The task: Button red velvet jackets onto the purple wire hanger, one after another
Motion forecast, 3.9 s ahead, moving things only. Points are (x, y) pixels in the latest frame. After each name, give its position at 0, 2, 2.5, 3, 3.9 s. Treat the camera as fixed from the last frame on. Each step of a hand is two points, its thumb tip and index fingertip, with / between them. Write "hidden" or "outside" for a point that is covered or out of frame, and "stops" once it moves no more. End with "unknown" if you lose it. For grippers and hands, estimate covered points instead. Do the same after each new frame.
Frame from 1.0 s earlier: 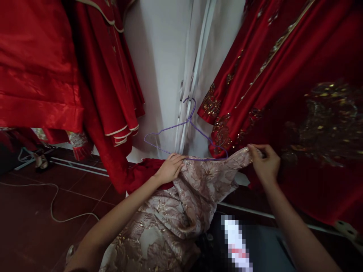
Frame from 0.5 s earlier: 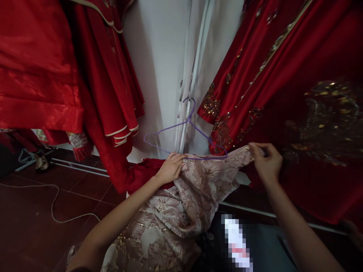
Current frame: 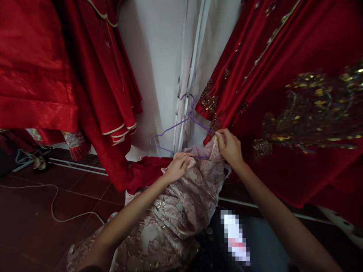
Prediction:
red velvet jacket: (146, 171) (143, 171) (157, 164) (154, 160) (161, 149)
left hand: (191, 159)/(198, 158) (149, 142)/(147, 146) (171, 123)/(170, 127) (170, 129)/(169, 132) (164, 130)/(162, 135)
right hand: (217, 135)/(215, 135) (217, 131)/(219, 136) (212, 139)/(213, 144) (199, 140)/(202, 145) unknown

